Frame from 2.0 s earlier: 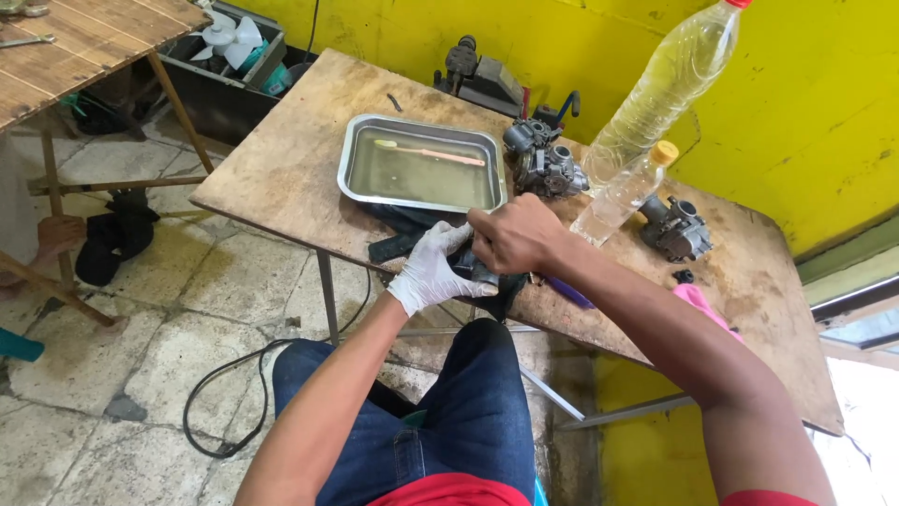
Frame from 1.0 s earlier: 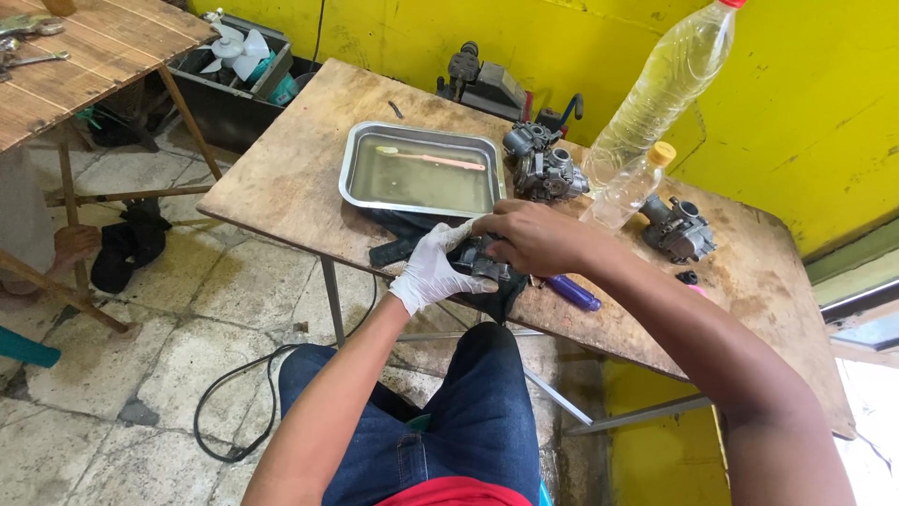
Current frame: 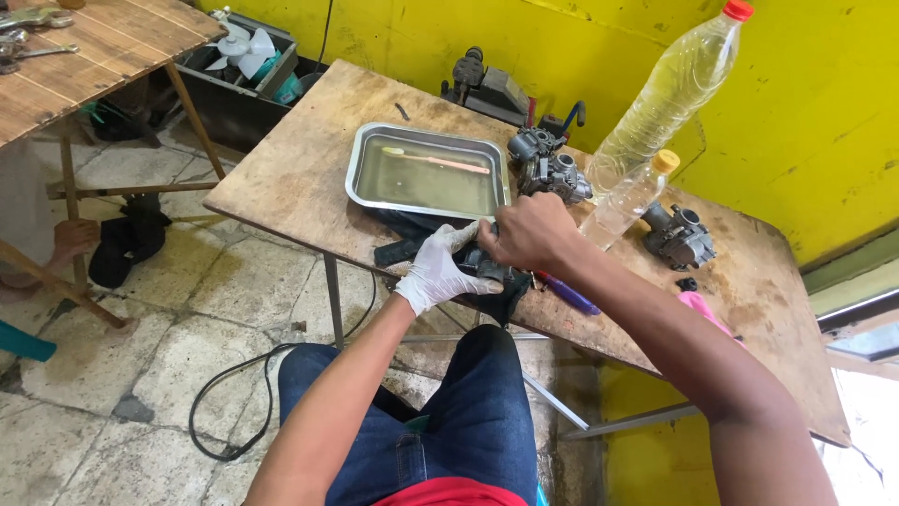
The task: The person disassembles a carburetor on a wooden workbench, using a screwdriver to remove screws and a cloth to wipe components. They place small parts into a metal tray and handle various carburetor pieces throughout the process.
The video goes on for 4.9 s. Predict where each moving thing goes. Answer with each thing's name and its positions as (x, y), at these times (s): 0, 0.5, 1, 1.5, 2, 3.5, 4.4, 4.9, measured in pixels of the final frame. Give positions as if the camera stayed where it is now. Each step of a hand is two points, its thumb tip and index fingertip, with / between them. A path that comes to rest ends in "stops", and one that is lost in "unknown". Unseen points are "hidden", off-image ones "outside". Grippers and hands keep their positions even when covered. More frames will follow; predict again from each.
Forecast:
right hand: (483, 231)/(515, 236) (494, 249)/(500, 234) (499, 252)/(506, 241) (497, 252)/(497, 240) (498, 254)/(503, 238) (497, 255)/(508, 243) (505, 259)/(498, 238) (487, 242)/(519, 242)

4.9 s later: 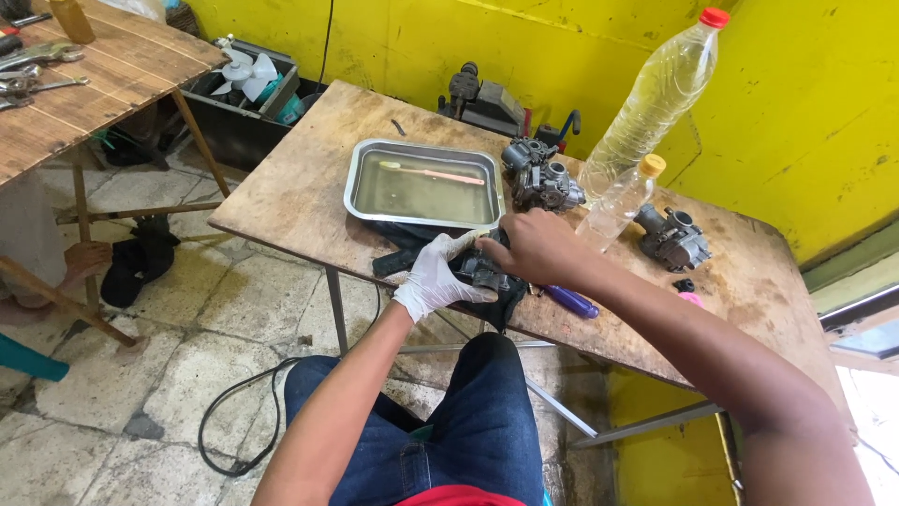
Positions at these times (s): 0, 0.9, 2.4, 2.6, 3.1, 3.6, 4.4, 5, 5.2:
right hand: (479, 249)/(511, 248) (472, 236)/(491, 227) (475, 248)/(491, 235) (493, 263)/(492, 248) (494, 258)/(483, 239) (485, 259)/(486, 239) (503, 264)/(482, 245) (494, 266)/(474, 245) (465, 250)/(504, 243)

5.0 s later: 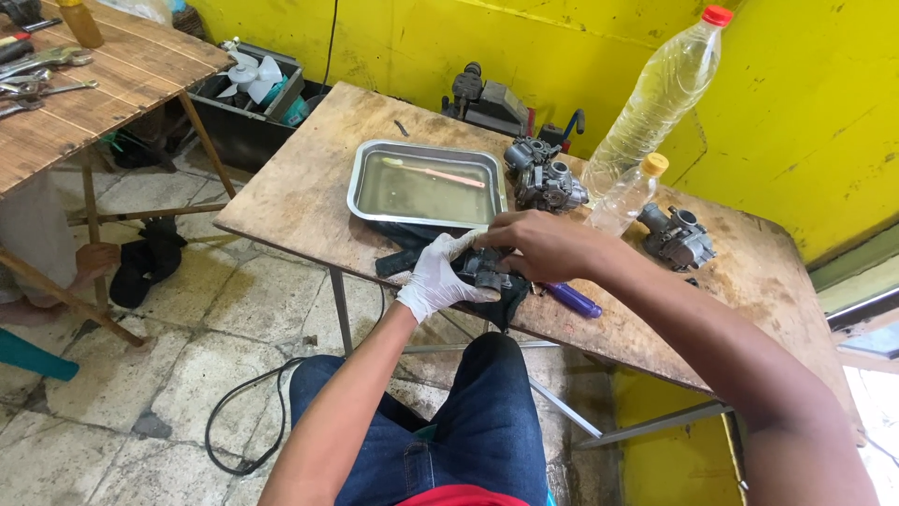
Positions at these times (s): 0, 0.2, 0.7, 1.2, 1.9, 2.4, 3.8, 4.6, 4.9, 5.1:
right hand: (496, 265)/(477, 244) (467, 249)/(506, 241) (485, 242)/(503, 243) (473, 226)/(503, 231) (484, 231)/(499, 229) (487, 238)/(502, 231) (489, 251)/(508, 244) (488, 272)/(486, 237) (497, 262)/(488, 243) (484, 272)/(475, 226)

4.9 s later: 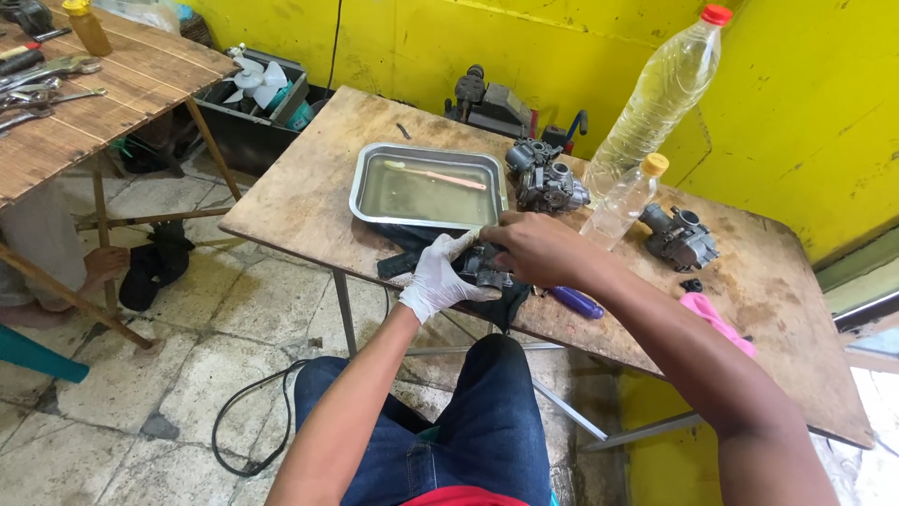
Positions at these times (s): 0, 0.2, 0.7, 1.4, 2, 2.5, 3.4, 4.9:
right hand: (497, 264)/(489, 244) (483, 273)/(475, 228) (493, 269)/(484, 227) (502, 258)/(485, 239) (495, 262)/(479, 226) (490, 267)/(486, 226) (484, 237)/(498, 228) (486, 231)/(502, 228)

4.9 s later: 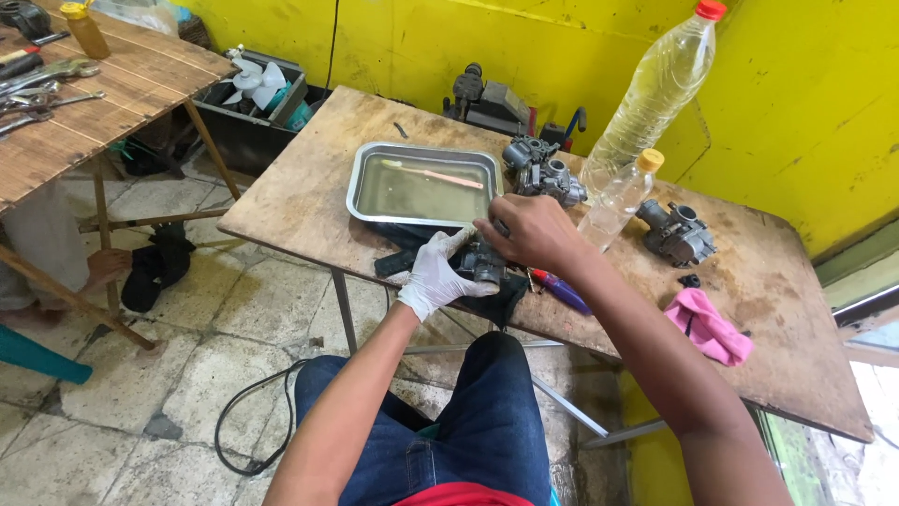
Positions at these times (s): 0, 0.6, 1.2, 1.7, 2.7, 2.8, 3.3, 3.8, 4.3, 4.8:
dark round carburetor cap: (501, 226) (512, 213) (575, 137) (474, 178) (466, 207) (442, 212) stops
metal coil spring: hidden (492, 235) (516, 175) (430, 197) stops
brass throttle slide: hidden (504, 224) (556, 146) (465, 192) (463, 201) stops
right hand: (482, 228)/(498, 225) (492, 252)/(494, 217) (536, 177)/(540, 149) (457, 192)/(465, 180) (470, 201)/(455, 192) (472, 193)/(459, 184) (506, 218)/(495, 214) (479, 248)/(481, 231) (476, 242)/(486, 238) (500, 222)/(504, 235)

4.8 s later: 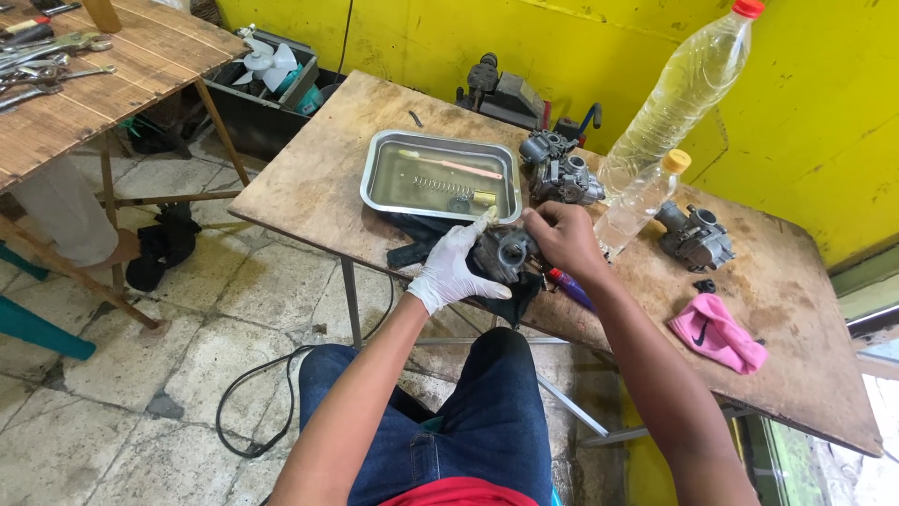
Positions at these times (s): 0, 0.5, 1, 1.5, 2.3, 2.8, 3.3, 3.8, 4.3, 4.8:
purple-handled screwdriver: (570, 288) (570, 288) (570, 288) (565, 283) (559, 277) (587, 284) (594, 254) (646, 226) (579, 220) (591, 215)
left hand: (509, 301)/(493, 213) (512, 291)/(497, 230) (508, 298)/(496, 246) (496, 268)/(482, 232) (505, 273)/(486, 233) (506, 283)/(494, 237) (507, 290)/(498, 232) (514, 298)/(510, 228) (520, 308)/(514, 221) (521, 296)/(510, 225)
right hand: (518, 217)/(521, 231) (520, 210)/(519, 232) (528, 225)/(535, 244) (527, 266)/(513, 266) (559, 273)/(555, 263) (576, 301)/(582, 283) (587, 261)/(605, 244) (696, 190)/(705, 170) (601, 197)/(613, 178) (617, 195)/(629, 178)

